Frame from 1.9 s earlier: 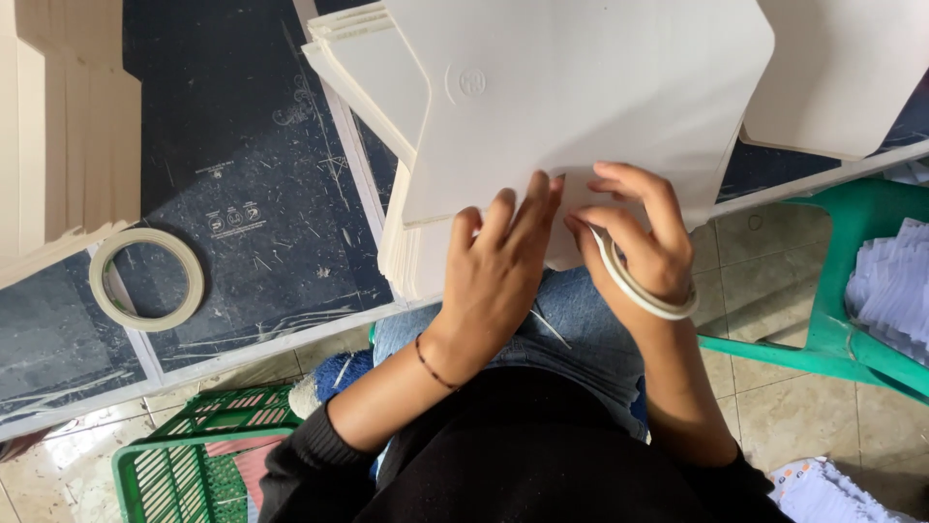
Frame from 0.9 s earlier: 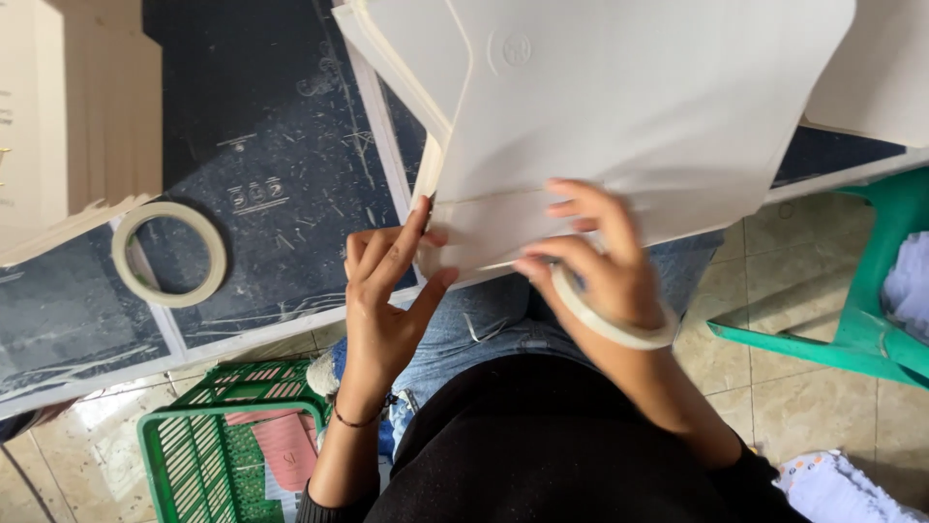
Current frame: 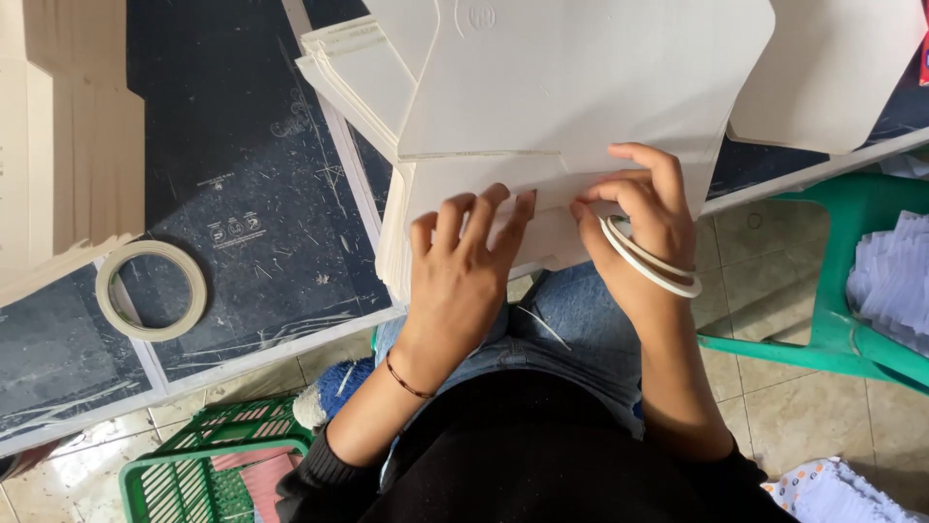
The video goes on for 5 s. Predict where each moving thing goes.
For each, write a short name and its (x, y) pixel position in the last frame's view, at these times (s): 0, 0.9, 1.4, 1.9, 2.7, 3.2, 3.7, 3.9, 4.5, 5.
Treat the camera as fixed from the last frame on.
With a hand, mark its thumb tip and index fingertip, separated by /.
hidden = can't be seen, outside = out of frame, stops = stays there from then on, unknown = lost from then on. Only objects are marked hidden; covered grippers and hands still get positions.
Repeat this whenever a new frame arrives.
thin white tape roll: (650, 257) (520, 316) (659, 273) (672, 279) (605, 292) (538, 319) (595, 299) (580, 302) (680, 267) (670, 268)
small cutter blade: (533, 196) (420, 238) (421, 232) (567, 218) (470, 184) (434, 238) (396, 223) (441, 230) (437, 230) (557, 214)
white die-cut envelope sheet: (581, 73) (589, 86) (589, 86) (604, 63) (646, 65) (646, 65) (646, 65) (646, 65) (646, 65) (706, 46)
white die-cut envelope sheet: (544, 196) (573, 202) (550, 196) (559, 165) (546, 126) (546, 126) (546, 126) (546, 126) (546, 126) (564, 122)
white die-cut envelope sheet: hidden hidden hidden hidden (533, 202) (563, 200) (551, 180) (548, 183) (550, 193) (565, 184)
left hand: (495, 226)/(531, 193) (417, 285)/(411, 229) (430, 284)/(413, 224) (524, 251)/(554, 222) (438, 235)/(470, 188) (438, 292)/(425, 231) (415, 280)/(392, 221) (444, 281)/(428, 221) (451, 277)/(430, 219) (535, 252)/(545, 210)
right hand: (580, 203)/(591, 203) (439, 286)/(444, 286) (575, 234)/(593, 237) (593, 217)/(607, 219) (528, 259)/(534, 249) (460, 281)/(464, 279) (512, 261)/(519, 261) (499, 264)/(507, 263) (594, 225)/(611, 229) (597, 220)/(616, 222)

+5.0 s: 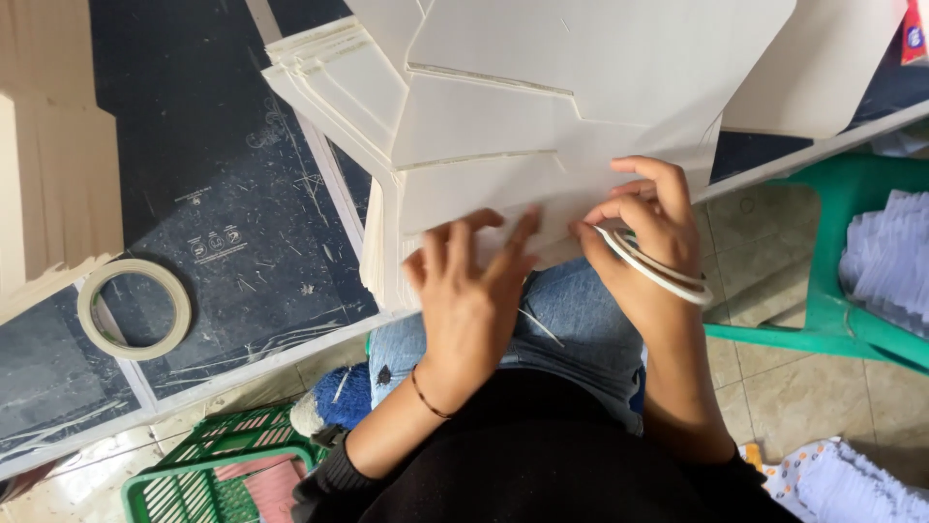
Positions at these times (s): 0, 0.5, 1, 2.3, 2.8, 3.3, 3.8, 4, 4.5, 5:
thin white tape roll: (653, 266) (635, 254) (562, 308) (662, 278) (671, 259) (755, 210) (634, 214) (625, 234) (626, 254) (549, 301)
small cutter blade: (537, 216) (533, 196) (430, 211) (553, 211) (512, 177) (376, 152) (511, 156) (555, 147) (565, 160) (445, 196)
white die-cut envelope sheet: (668, 46) (697, 44) (706, 54) (729, 56) (740, 35) (777, 12) (769, 23) stops
white die-cut envelope sheet: (537, 125) (525, 63) (528, 66) (559, 41) (564, 9) hidden hidden hidden hidden hidden
white die-cut envelope sheet: (544, 186) (508, 130) (508, 127) (523, 100) (526, 67) hidden hidden hidden hidden hidden
white die-cut envelope sheet: hidden (488, 187) (526, 189) (524, 162) (520, 133) (530, 93) (541, 53) stops
left hand: (518, 256)/(525, 214) (500, 236)/(528, 199) (418, 263)/(424, 206) (529, 249)/(545, 213) (511, 233)/(493, 175) (447, 210)/(363, 157) (525, 225)/(502, 153) (554, 249)/(548, 150) (565, 256)/(556, 167) (418, 246)/(437, 191)
right hand: (579, 220)/(597, 221) (562, 201)/(570, 200) (485, 279)/(489, 272) (580, 213)/(598, 215) (581, 204)/(604, 199) (707, 114)/(748, 143) (566, 162)/(562, 162) (562, 170)/(563, 171) (570, 187)/(573, 187) (466, 266)/(464, 261)

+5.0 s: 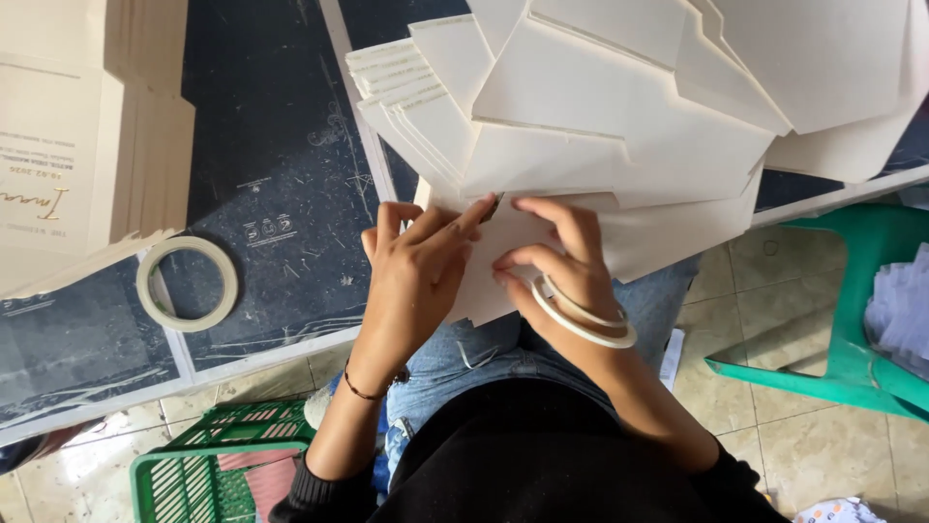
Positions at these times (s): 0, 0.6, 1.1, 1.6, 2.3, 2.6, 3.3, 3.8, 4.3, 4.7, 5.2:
thin white tape roll: (584, 312) (660, 290) (687, 275) (658, 328) (562, 326) (557, 326) (695, 295) (699, 305) (665, 291) (608, 322) (560, 338)
small cutter blade: (493, 205) (469, 207) (547, 239) (563, 211) (465, 245) (463, 242) (463, 241) (599, 241) (584, 219) (498, 210) (460, 244)
white die-cut envelope sheet: (624, 232) (560, 225) (575, 223) (595, 219) (557, 199) (557, 199) (557, 199) (563, 207) (547, 164) stops
white die-cut envelope sheet: hidden hidden hidden hidden hidden hidden hidden hidden (541, 215) (544, 225) (566, 225)
left hand: (462, 249)/(487, 199) (467, 264)/(461, 202) (504, 286)/(542, 247) (516, 255)/(560, 215) (448, 284)/(458, 239) (453, 287)/(454, 235) (464, 290)/(457, 234) (574, 278)/(593, 237) (542, 250)/(577, 221) (465, 254)/(500, 212) (462, 291)/(453, 235)
right hand: (505, 272)/(505, 267) (578, 242)/(595, 244) (617, 230)/(633, 230) (582, 286)/(597, 268) (480, 296)/(484, 292) (475, 292)/(479, 291) (612, 251)/(627, 253) (617, 244)/(641, 250) (600, 231)/(607, 233) (534, 278)/(538, 272) (488, 291)/(489, 285)

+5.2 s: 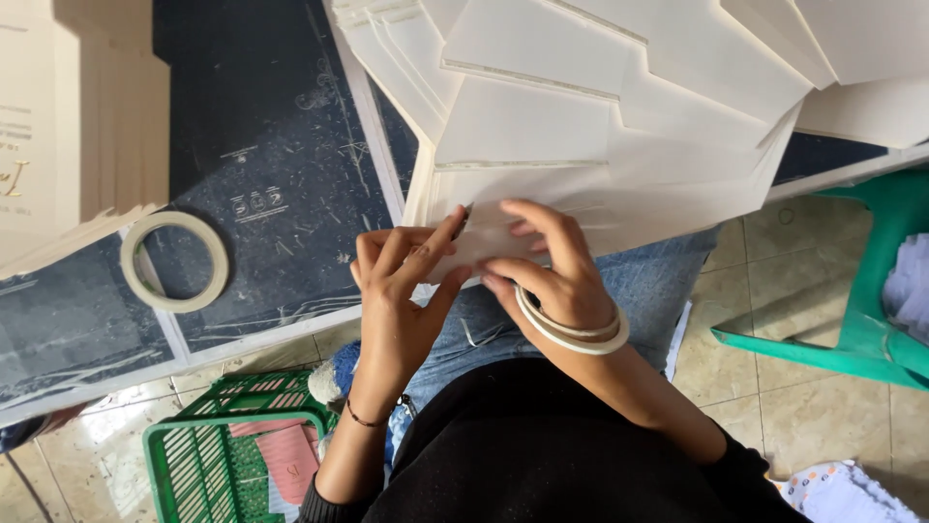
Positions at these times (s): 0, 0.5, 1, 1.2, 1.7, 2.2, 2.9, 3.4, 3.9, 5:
thin white tape roll: (572, 320) (695, 272) (688, 259) (677, 267) (579, 313) (597, 312) (756, 301) (675, 272) (575, 313) (713, 273)
small cutter blade: (463, 218) (522, 200) (566, 168) (594, 191) (460, 206) (449, 219) (615, 176) (596, 187) (448, 190) (617, 190)
white die-cut envelope sheet: (581, 196) (568, 82) (568, 82) (568, 82) (568, 82) (568, 82) hidden hidden hidden hidden
white die-cut envelope sheet: hidden (573, 195) (579, 152) (564, 146) (559, 146) (559, 146) (590, 117) (571, 87) (571, 87) hidden
white die-cut envelope sheet: hidden hidden hidden (545, 187) (557, 194) (545, 196) (575, 164) (562, 141) (560, 136) (571, 118)
white die-cut envelope sheet: hidden hidden hidden hidden hidden hidden hidden (561, 182) (559, 187) (589, 170)
left hand: (465, 269)/(455, 209) (513, 257)/(519, 197) (515, 204)/(562, 155) (551, 226)/(586, 192) (446, 248)/(452, 195) (456, 271)/(440, 212) (539, 212)/(600, 180) (554, 222)/(590, 188) (450, 250)/(444, 182) (570, 232)/(608, 191)
right hand: (493, 268)/(495, 263) (619, 221)/(640, 221) (620, 196)/(627, 197) (610, 200)/(620, 202) (502, 274)/(500, 268) (517, 259)/(527, 250) (672, 216)/(690, 221) (603, 202)/(613, 206) (491, 275)/(494, 268) (627, 202)/(652, 210)

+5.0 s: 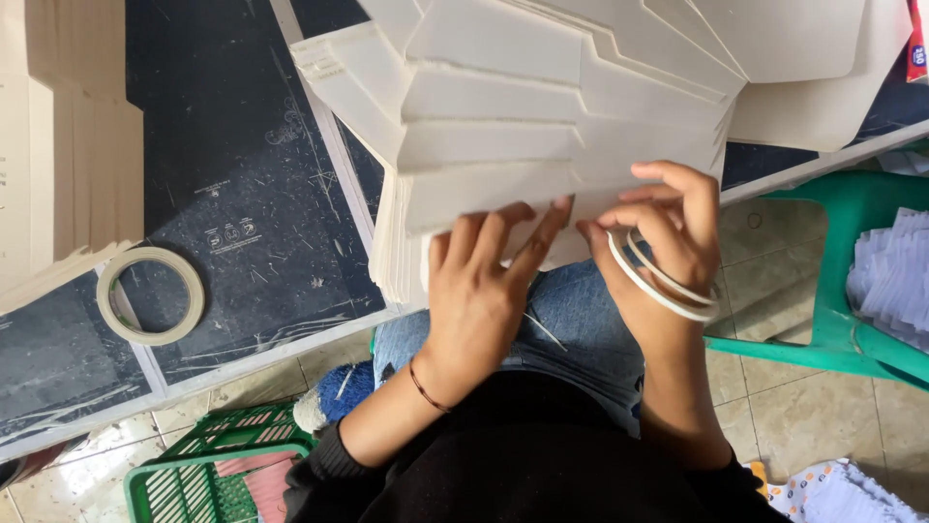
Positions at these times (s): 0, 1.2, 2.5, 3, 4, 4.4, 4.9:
thin white tape roll: (662, 276) (504, 322) (645, 264) (628, 287) (583, 313) (648, 269) (639, 268)
small cutter blade: (569, 205) (413, 255) (526, 158) (552, 202) (435, 258) (494, 245) (525, 186)
white die-cut envelope sheet: (523, 142) (501, 115) hidden hidden hidden hidden hidden
white die-cut envelope sheet: (523, 186) (496, 145) (496, 145) (496, 145) hidden hidden hidden
white die-cut envelope sheet: hidden (519, 212) (538, 166) (518, 163) (518, 163) (518, 163) (509, 126)
white die-cut envelope sheet: hidden hidden hidden (506, 206) (510, 208) (517, 209) (525, 170)
left hand: (531, 246)/(560, 206) (404, 298)/(403, 251) (492, 211)/(518, 165) (518, 246)/(548, 210) (428, 294)/(426, 251) (472, 274)/(487, 248) (470, 220)/(518, 182)
right hand: (580, 215)/(602, 222) (429, 304)/(432, 301) (578, 207)/(594, 213) (564, 229)/(571, 229) (507, 274)/(517, 272) (569, 238)/(591, 240) (568, 207)/(586, 213)

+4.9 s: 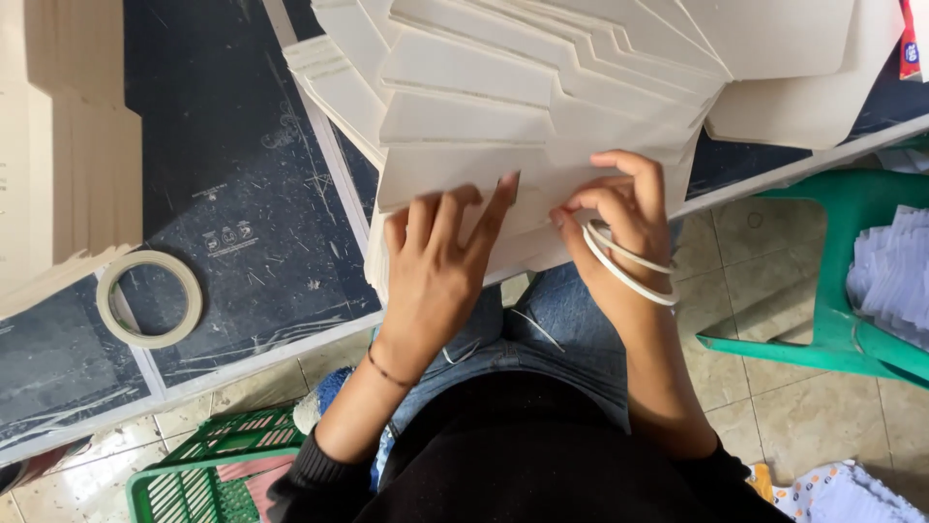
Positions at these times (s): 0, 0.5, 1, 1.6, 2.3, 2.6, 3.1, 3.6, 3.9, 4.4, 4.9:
thin white tape roll: (630, 263) (654, 259) (626, 232) (626, 249) (554, 299) (518, 304) (647, 248) (640, 277) (611, 309) (537, 310) (513, 326)
small cutter blade: (515, 183) (335, 147) (412, 204) (504, 178) (441, 210) (419, 221) (435, 240) (564, 208) (500, 200) (409, 243) (413, 242)
white die-cut envelope sheet: (515, 167) (500, 148) (501, 159) (512, 126) stops
white die-cut envelope sheet: hidden hidden (498, 221) (526, 185) (521, 181) (519, 176) (516, 179) (519, 177) (523, 174) (508, 173) (508, 173)
white die-cut envelope sheet: hidden hidden hidden hidden hidden hidden (509, 236) (505, 220) (519, 226) (511, 214) (519, 216)
left hand: (461, 217)/(508, 178) (406, 229)/(330, 160) (437, 240)/(397, 195) (505, 228)/(498, 176) (427, 247)/(436, 205) (415, 266)/(412, 212) (423, 271)/(429, 236) (531, 251)/(559, 212) (461, 247)/(496, 202) (401, 281)/(401, 231) (417, 292)/(403, 235)
right hand: (559, 204)/(576, 210) (577, 200)/(610, 188) (532, 192)/(569, 169) (557, 191)/(561, 188) (481, 263)/(484, 258) (436, 266)/(442, 265) (569, 210)/(590, 216) (572, 228)/(578, 226) (527, 282)/(535, 264) (453, 289)/(453, 280) (444, 287)/(442, 281)

